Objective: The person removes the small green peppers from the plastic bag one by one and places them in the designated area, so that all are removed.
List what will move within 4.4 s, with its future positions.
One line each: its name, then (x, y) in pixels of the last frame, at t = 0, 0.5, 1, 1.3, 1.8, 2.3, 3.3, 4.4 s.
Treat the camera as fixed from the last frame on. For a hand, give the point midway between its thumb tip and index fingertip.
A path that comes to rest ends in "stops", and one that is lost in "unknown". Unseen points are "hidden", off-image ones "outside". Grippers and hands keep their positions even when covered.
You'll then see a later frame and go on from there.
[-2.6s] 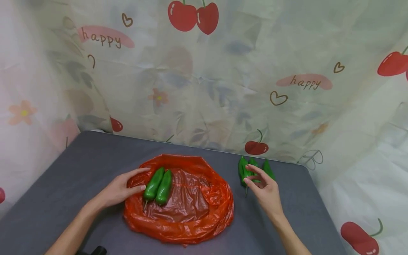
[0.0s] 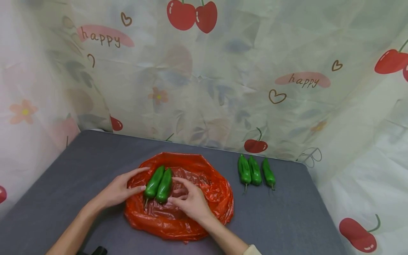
small green pepper: (164, 186) (164, 186) (164, 186) (164, 185) (164, 185) (166, 183) (177, 185) (205, 184)
right hand: (172, 186) (167, 185) (165, 184) (163, 184) (164, 182) (166, 182) (178, 184) (206, 183)

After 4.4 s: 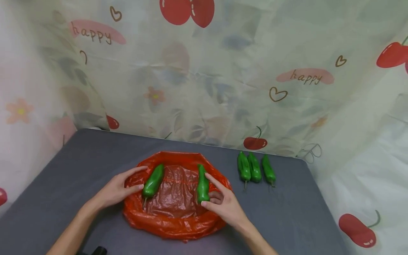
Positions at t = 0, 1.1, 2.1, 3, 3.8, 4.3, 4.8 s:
small green pepper: (203, 186) (237, 191) (255, 196) (253, 199) stops
right hand: (204, 185) (237, 190) (252, 195) (250, 198) (251, 198) (253, 192) (241, 187)

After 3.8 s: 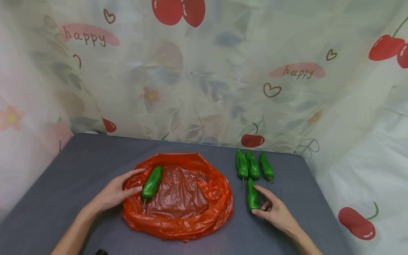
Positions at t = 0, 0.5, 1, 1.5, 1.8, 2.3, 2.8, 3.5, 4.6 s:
right hand: (251, 195) (252, 189) (240, 184) (220, 182) (206, 180) (184, 182) (171, 181) (159, 184) (151, 182)

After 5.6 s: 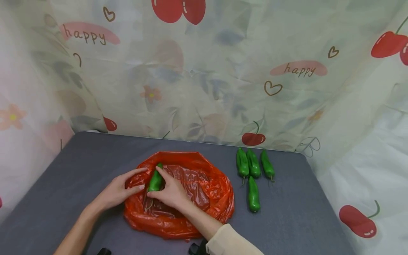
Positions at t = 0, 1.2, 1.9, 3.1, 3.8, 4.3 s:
small green pepper: (156, 180) (171, 181) (186, 181) (236, 182) (258, 187) (268, 191)
right hand: (153, 177) (172, 179) (187, 180) (235, 181) (257, 184) (265, 189)

